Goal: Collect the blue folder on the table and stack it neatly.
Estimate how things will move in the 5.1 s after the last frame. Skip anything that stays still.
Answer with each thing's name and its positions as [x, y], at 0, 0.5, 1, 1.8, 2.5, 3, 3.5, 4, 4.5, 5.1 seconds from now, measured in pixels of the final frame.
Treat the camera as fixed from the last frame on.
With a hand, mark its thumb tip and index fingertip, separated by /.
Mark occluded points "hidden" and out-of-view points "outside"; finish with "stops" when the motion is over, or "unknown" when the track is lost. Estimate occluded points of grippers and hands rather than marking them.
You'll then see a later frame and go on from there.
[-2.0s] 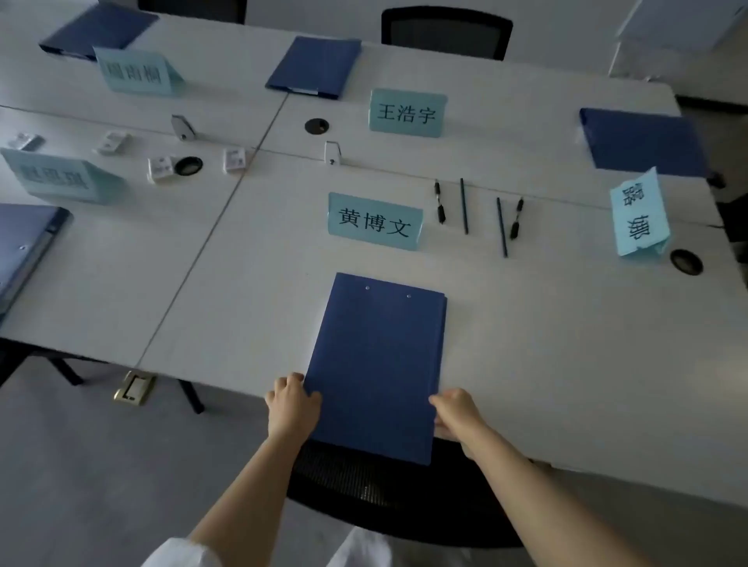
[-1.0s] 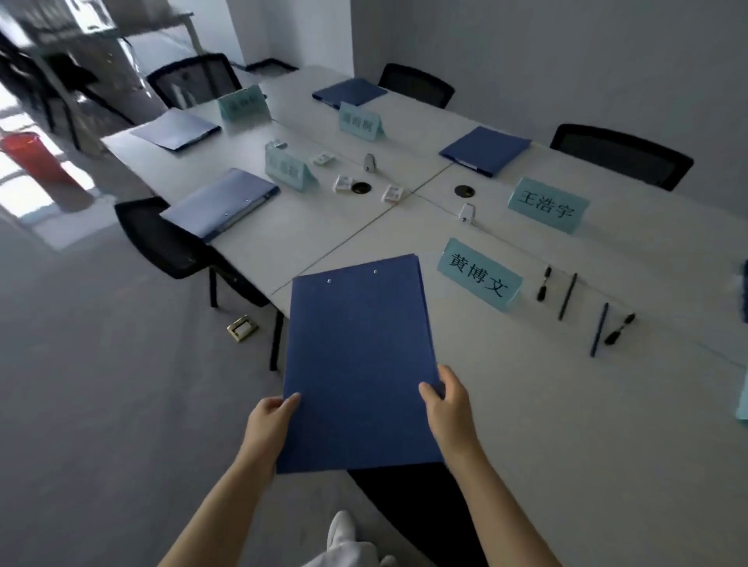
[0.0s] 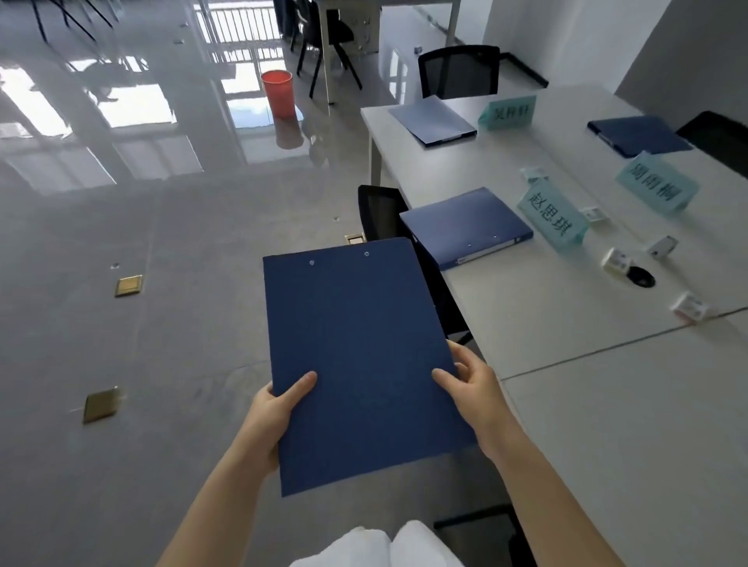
blue folder: [360, 362] [350, 244] [344, 204] [309, 175] [236, 119] [247, 68] [259, 39] [304, 15] [350, 2] outside
blue folder: [465, 226] [465, 226] [465, 226] [441, 185] [304, 159] [294, 125] [297, 96] [329, 72] [363, 59] [382, 52]
blue folder: [432, 120] [432, 120] [432, 120] [432, 120] [432, 120] [432, 120] [432, 120] [432, 120] [432, 120] [417, 115]
left hand: [318, 373]/[318, 376] [324, 244]/[323, 254] [324, 198]/[320, 212] [287, 168]/[287, 180] [252, 130]/[259, 148] [277, 94]/[275, 102] [274, 58]/[276, 69] [308, 34]/[310, 42] [349, 20]/[350, 27] [370, 14]/[373, 19]
right hand: [433, 365]/[431, 341] [444, 268]/[441, 267] [450, 249]/[449, 269] [425, 196]/[417, 192] [332, 146]/[334, 146] [333, 106]/[338, 113] [323, 70]/[324, 80] [358, 59]/[351, 71] [393, 95]/[400, 107] [381, 91]/[379, 103]

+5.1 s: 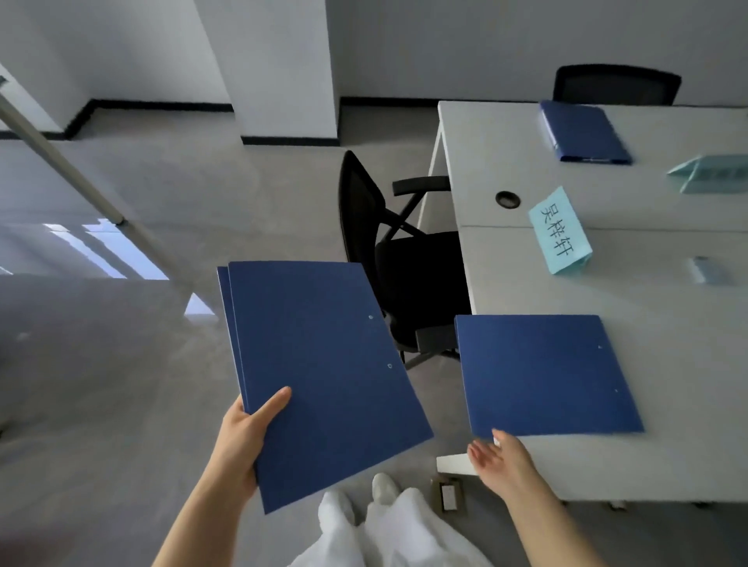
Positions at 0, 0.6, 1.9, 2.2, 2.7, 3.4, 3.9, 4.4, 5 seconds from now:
blue folder: [229, 321] [242, 286] hidden hidden hidden hidden hidden hidden hidden
blue folder: [323, 374] [330, 334] [116, 170] [159, 115] hidden hidden hidden hidden hidden
blue folder: [545, 373] [540, 333] [219, 217] [240, 170] [277, 105] [335, 51] [417, 38] [475, 30] [540, 41]
left hand: [291, 390]/[289, 381] [302, 342]/[298, 337] [135, 189]/[155, 200] [168, 133]/[178, 136] [238, 63]/[239, 71] [309, 2]/[314, 7] outside outside outside
right hand: [490, 434]/[485, 442] [501, 370]/[508, 356] [248, 188]/[247, 204] [265, 142]/[263, 147] [300, 80]/[305, 90] [349, 20]/[347, 38] [436, 8]/[432, 31] [494, 5]/[484, 23] [538, 60]/[534, 63]

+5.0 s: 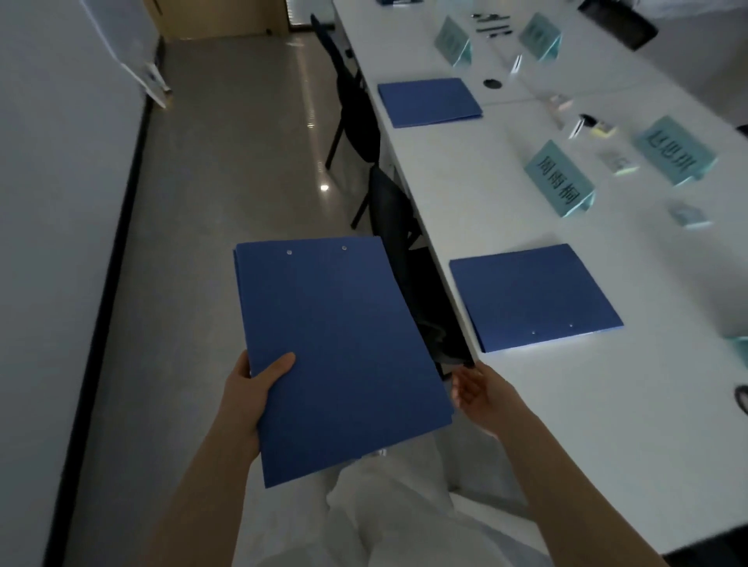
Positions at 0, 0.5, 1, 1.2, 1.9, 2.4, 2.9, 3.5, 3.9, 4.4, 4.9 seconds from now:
blue folder: [335, 354] [365, 269] [365, 262] [357, 259] [281, 237] [191, 140] hidden hidden hidden hidden hidden
blue folder: [533, 296] [533, 296] [516, 309] [516, 308] [421, 196] [279, 198] [277, 128] [282, 87] [299, 54] [320, 33] [323, 31]
blue folder: [429, 102] [429, 102] [429, 102] [429, 102] [429, 102] [429, 102] [429, 102] [429, 102] [429, 102] [425, 105] [413, 116]
left hand: [294, 354]/[275, 339] [335, 261]/[318, 254] [337, 250]/[323, 243] [328, 246]/[318, 238] [246, 222]/[242, 223] [210, 179]/[211, 189] [240, 117]/[236, 121] [246, 62]/[245, 61] [270, 32]/[270, 36] [299, 12]/[298, 13] [302, 9]/[303, 9]
right hand: [471, 364]/[456, 372] [492, 333]/[469, 352] [476, 354]/[468, 358] [486, 340]/[484, 342] [404, 265]/[407, 259] [337, 216]/[335, 214] [328, 136]/[323, 133] [313, 74]/[317, 90] [343, 56]/[340, 73] [377, 114]/[391, 110] [377, 128]/[378, 127]

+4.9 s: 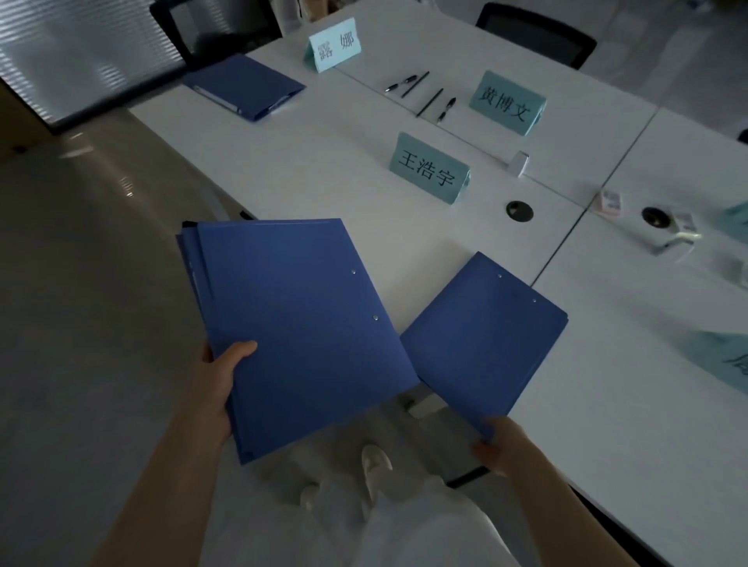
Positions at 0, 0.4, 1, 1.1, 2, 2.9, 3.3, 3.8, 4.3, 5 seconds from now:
blue folder: [300, 327] [286, 338] [166, 322] [128, 323] outside hidden hidden hidden hidden hidden
blue folder: [485, 340] [475, 320] [303, 310] [270, 324] [130, 242] [38, 144] [52, 109] [63, 47] [75, 24] [120, 17]
blue folder: [243, 85] [243, 85] [243, 85] [243, 85] [243, 85] [243, 85] [243, 85] [243, 85] [221, 79] [203, 75]
left hand: [256, 342]/[244, 322] [237, 348]/[230, 329] [178, 354]/[183, 343] [152, 363]/[156, 352] [11, 244]/[48, 248] outside outside [19, 24]/[25, 26] outside outside
right hand: [482, 424]/[483, 423] [479, 390]/[495, 376] [365, 375]/[369, 339] [345, 372]/[345, 336] [160, 223]/[178, 218] [46, 99]/[70, 112] [75, 69]/[89, 91] [183, 92]/[204, 86] [162, 86]/[180, 87] [162, 58]/[163, 70]

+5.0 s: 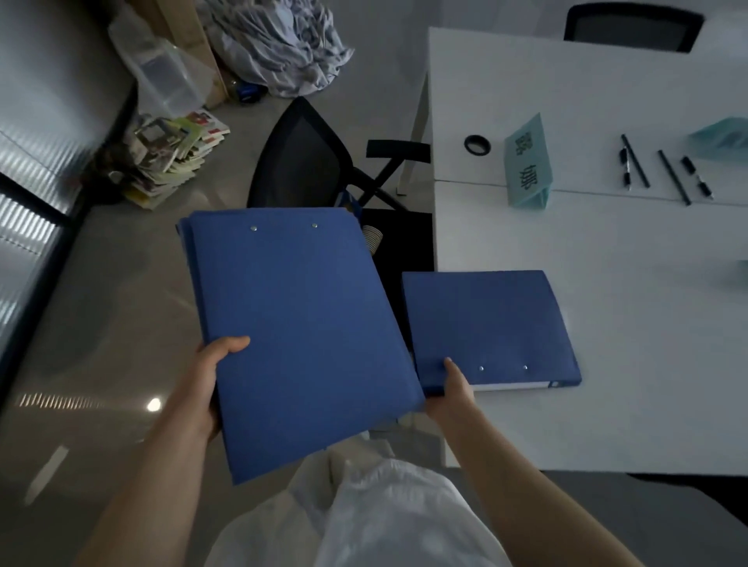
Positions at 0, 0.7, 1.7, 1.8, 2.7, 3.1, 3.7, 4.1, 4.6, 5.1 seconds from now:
blue folder: [302, 336] [269, 343] hidden hidden hidden hidden hidden hidden hidden hidden
blue folder: [489, 330] [367, 260] [185, 230] [176, 213] [235, 54] [260, 5] outside outside outside outside
left hand: [248, 341]/[251, 327] [239, 288]/[256, 287] [88, 188]/[101, 189] [84, 166]/[100, 172] outside/[194, 14] outside outside outside outside outside
right hand: [438, 354]/[431, 364] [427, 311]/[419, 299] [234, 212]/[229, 227] [225, 198]/[222, 218] [266, 32]/[277, 55] outside/[290, 14] outside outside outside outside

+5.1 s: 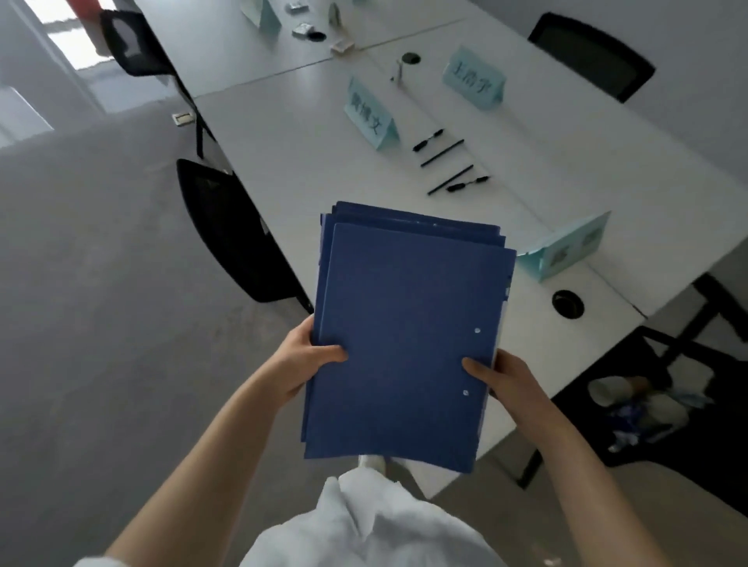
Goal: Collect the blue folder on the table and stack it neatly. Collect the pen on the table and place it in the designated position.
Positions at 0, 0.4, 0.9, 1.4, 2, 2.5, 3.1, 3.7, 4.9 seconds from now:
blue folder: [406, 345] [434, 344] [425, 365] [415, 385] [425, 368] [423, 371] [435, 382] [470, 395] [470, 395]
left hand: [347, 361]/[349, 323] [363, 329]/[375, 286] unknown
right hand: [460, 357]/[459, 346] [473, 362]/[491, 330] unknown

